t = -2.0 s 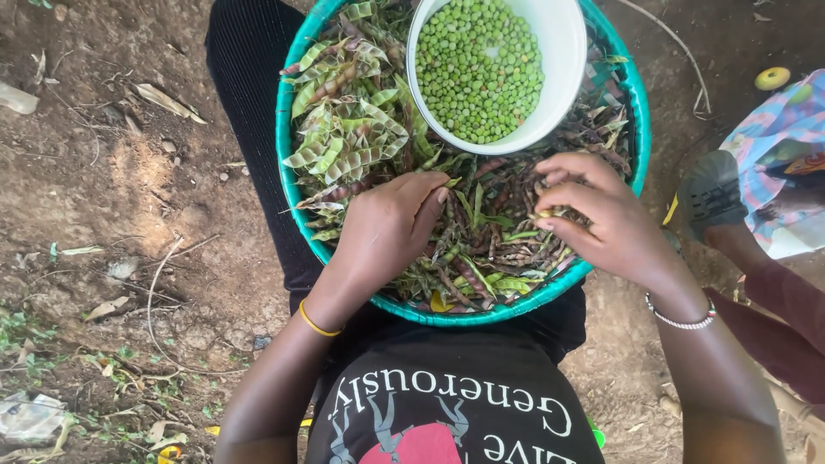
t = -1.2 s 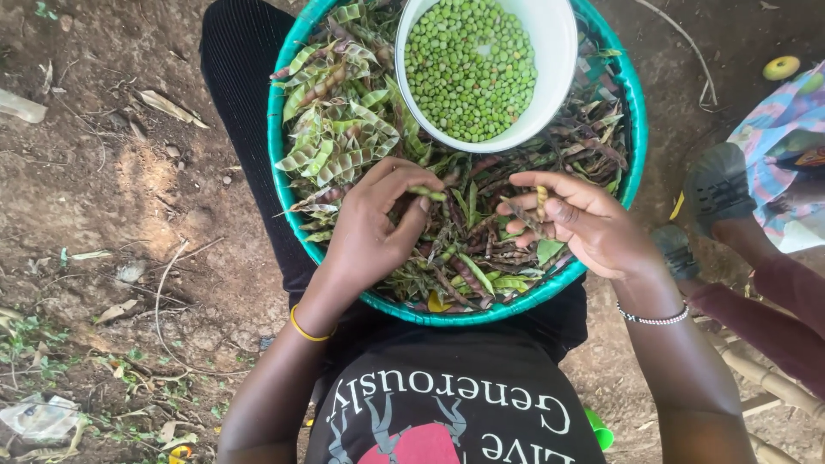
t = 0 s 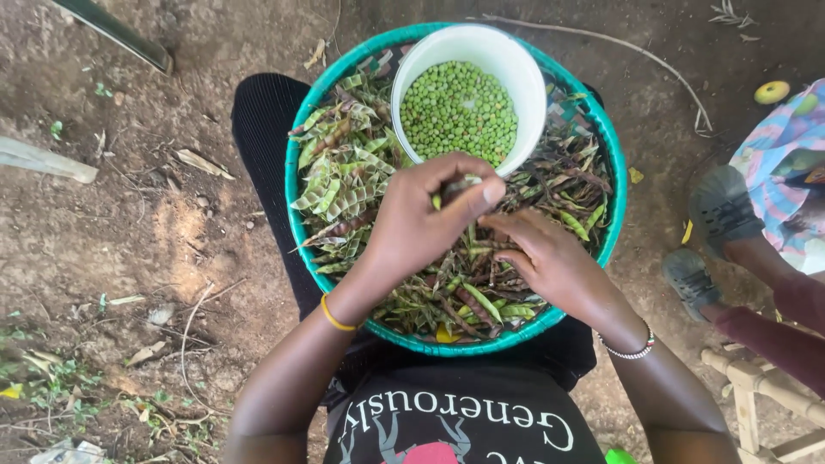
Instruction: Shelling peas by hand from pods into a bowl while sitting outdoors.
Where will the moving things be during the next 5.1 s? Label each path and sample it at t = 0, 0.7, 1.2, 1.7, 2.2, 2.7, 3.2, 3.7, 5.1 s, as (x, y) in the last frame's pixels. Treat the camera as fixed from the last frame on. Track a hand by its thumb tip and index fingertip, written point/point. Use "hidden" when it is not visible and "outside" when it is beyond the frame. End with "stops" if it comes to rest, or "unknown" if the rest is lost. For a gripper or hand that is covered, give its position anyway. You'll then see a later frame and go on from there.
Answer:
short green pea pod: (436, 202) (435, 183) hidden hidden hidden hidden hidden (438, 127) (432, 127)
mottled yellow-brown pea pod: (503, 187) (490, 127) (488, 131) (504, 132) (510, 102) (512, 121) (504, 116) (501, 118) (496, 106)
left hand: (495, 184)/(498, 177) (463, 137)/(487, 116) (483, 139)/(480, 130) (486, 134)/(495, 163) (504, 115)/(495, 100) (498, 121)/(508, 130) (504, 131)/(490, 117) (480, 102)/(490, 104) (466, 101)/(470, 92)
right hand: (497, 253)/(486, 220) (499, 130)/(508, 115) (506, 123)/(497, 121) (510, 131)/(501, 134) (522, 107)/(521, 113) (523, 112)/(507, 117) (510, 125)/(508, 122) (514, 115)/(499, 117) (508, 112)/(506, 98)

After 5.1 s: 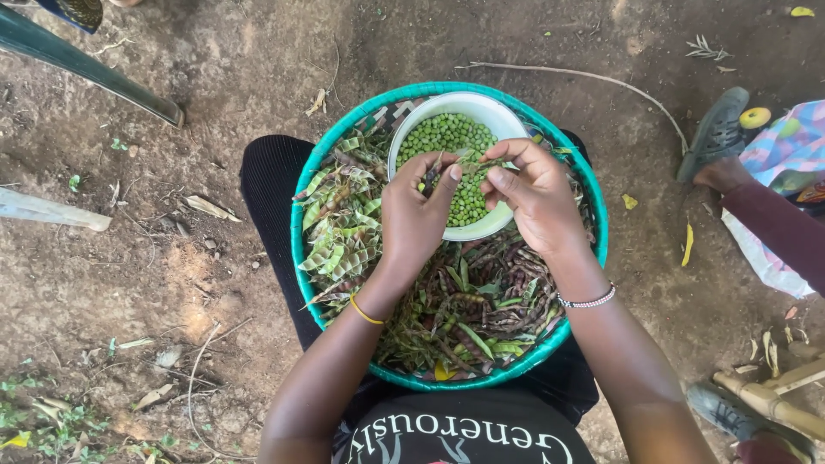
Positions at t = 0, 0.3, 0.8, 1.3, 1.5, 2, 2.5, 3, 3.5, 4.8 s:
short green pea pod: (421, 187) (432, 191) (436, 205) (440, 201) (442, 199) (446, 195) (445, 197) (444, 200) (448, 203) hidden
mottled yellow-brown pea pod: (480, 165) (485, 168) (480, 180) (472, 199) (471, 197) (474, 178) (472, 177) (464, 179) (474, 181) (466, 179)
left hand: (451, 165)/(454, 155) (468, 172)/(471, 164) (465, 181)/(472, 174) (467, 194)/(474, 203) (468, 189)/(475, 199) (479, 181)/(484, 179) (467, 179)/(475, 177) (463, 183)/(467, 190) (466, 186)/(467, 188) (469, 186)/(469, 181)
right hand: (491, 168)/(489, 154) (487, 172)/(491, 141) (490, 185)/(479, 174) (477, 200)/(477, 195) (476, 198)/(476, 191) (490, 171)/(483, 176) (490, 170)/(484, 177) (476, 178)/(475, 174) (493, 167)/(485, 160) (482, 178)/(476, 173)

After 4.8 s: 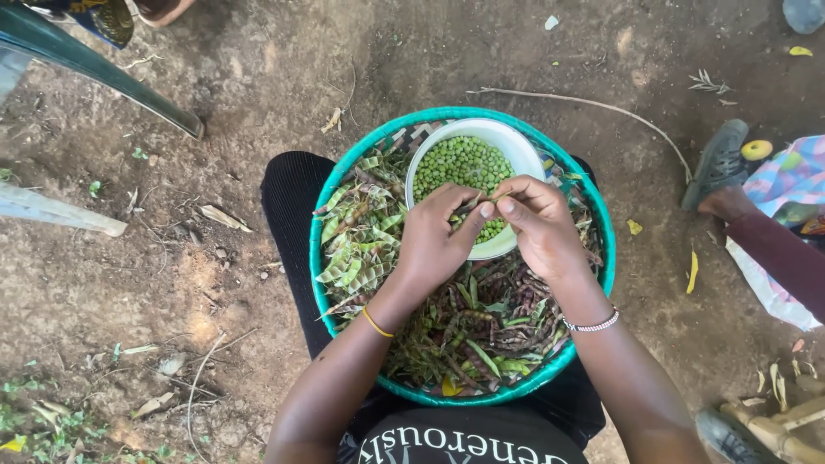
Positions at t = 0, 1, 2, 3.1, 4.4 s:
left hand: (486, 206)/(486, 201) (469, 200)/(474, 202) (474, 203)/(473, 209) (486, 207)/(485, 198) (473, 209)/(479, 190)
right hand: (498, 198)/(491, 193) (479, 213)/(488, 191) (482, 210)/(482, 200) (500, 195)/(492, 195) (505, 196)/(496, 193)

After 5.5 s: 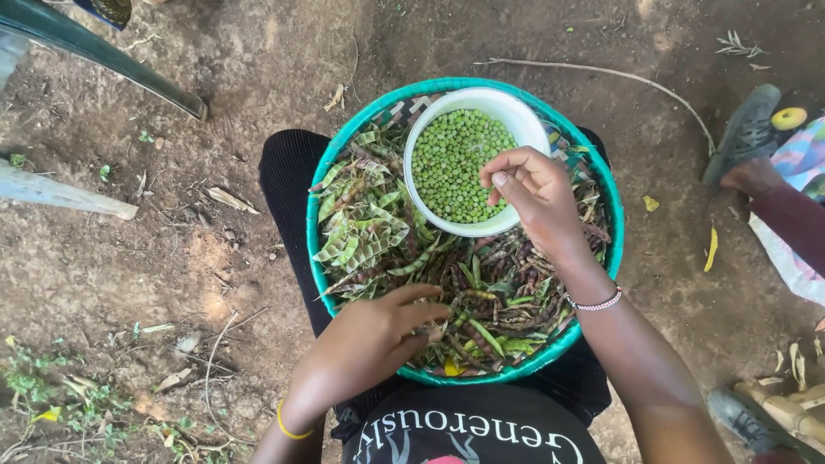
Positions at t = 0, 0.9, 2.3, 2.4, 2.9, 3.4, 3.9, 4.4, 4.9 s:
short green pea pod: hidden (475, 172) (467, 145) (466, 145) (472, 152) (499, 175) (505, 192) (509, 165) (509, 165)
left hand: (426, 336)/(447, 312) (463, 149)/(508, 126) (455, 143)/(461, 132) (457, 142)/(464, 134) (470, 150)/(469, 130) (493, 171)/(496, 162) (495, 189)/(496, 205) (496, 174)/(496, 163) (491, 171)/(494, 163)
right hand: (493, 175)/(486, 174) (477, 182)/(483, 163) (595, 145)/(601, 147) (677, 127)/(637, 89) (583, 132)/(603, 103) (506, 179)/(510, 167) (506, 190)/(508, 181) (513, 175)/(505, 154) (509, 172)/(507, 154)

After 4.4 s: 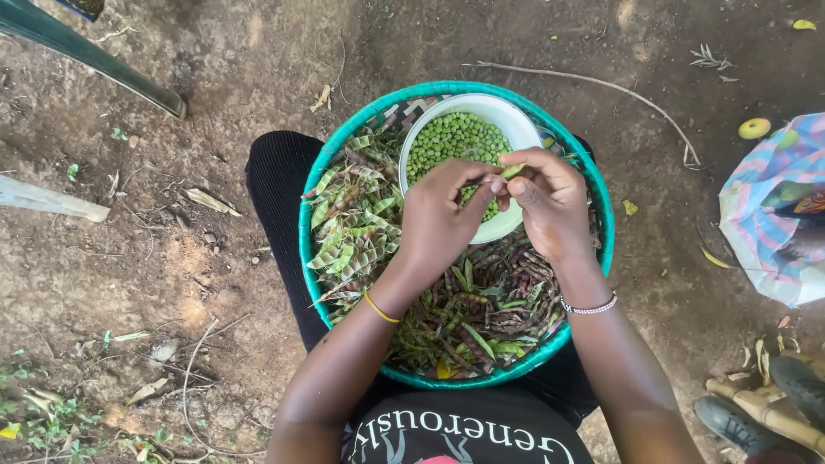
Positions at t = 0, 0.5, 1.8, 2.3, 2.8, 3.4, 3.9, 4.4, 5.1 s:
short green pea pod: (508, 173) (507, 173) (492, 167) (472, 157) hidden hidden hidden hidden hidden
dark purple pea pod: hidden hidden hidden hidden (423, 311) (499, 170) (482, 184) (479, 175) (496, 164)
left hand: (496, 182)/(496, 171) (491, 178)/(493, 171) (479, 175)/(483, 160) (453, 154)/(457, 144) (422, 313)/(418, 304) (489, 161)/(516, 148) (474, 168)/(491, 162) (452, 154)/(469, 149) (467, 162)/(474, 144)
right hand: (511, 182)/(503, 162) (506, 179)/(504, 161) (494, 174)/(483, 169) (521, 165)/(496, 171) (523, 164)/(507, 158) (505, 180)/(480, 182) (487, 191)/(482, 204) (508, 178)/(494, 175) (530, 168)/(516, 155)

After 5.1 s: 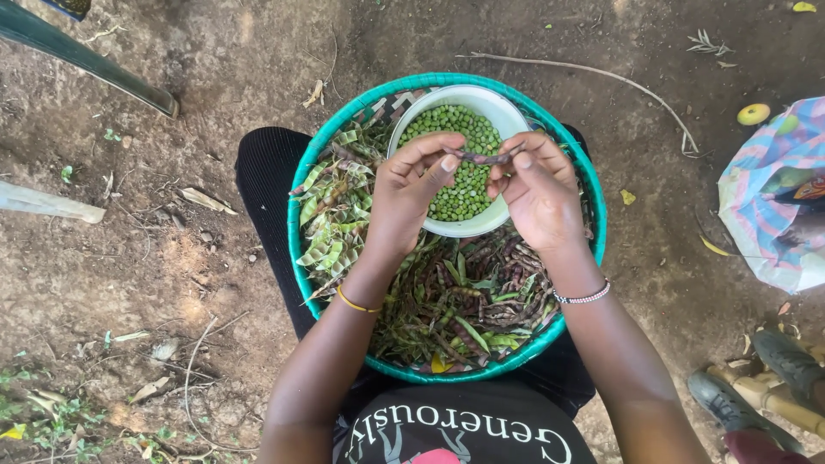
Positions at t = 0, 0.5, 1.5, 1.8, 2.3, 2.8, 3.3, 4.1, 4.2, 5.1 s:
dark purple pea pod: (483, 157) (513, 164) (497, 175) (500, 167) (494, 159) (497, 163) (487, 168) (483, 182) (480, 179) hidden
left hand: (452, 155)/(460, 137) (474, 171)/(475, 162) (462, 173)/(467, 175) (466, 173)/(472, 174) (450, 165)/(458, 168) (479, 175)/(474, 152) (472, 177)/(473, 166) (478, 185)/(477, 189) (471, 184)/(479, 187) (414, 169)/(411, 186)
right hand: (518, 160)/(505, 147) (487, 179)/(491, 166) (474, 189)/(484, 159) (476, 188)/(485, 167) (508, 161)/(493, 151) (500, 168)/(496, 155) (493, 167)/(488, 162) (488, 194)/(489, 187) (486, 185)/(492, 171) (494, 164)/(480, 167)

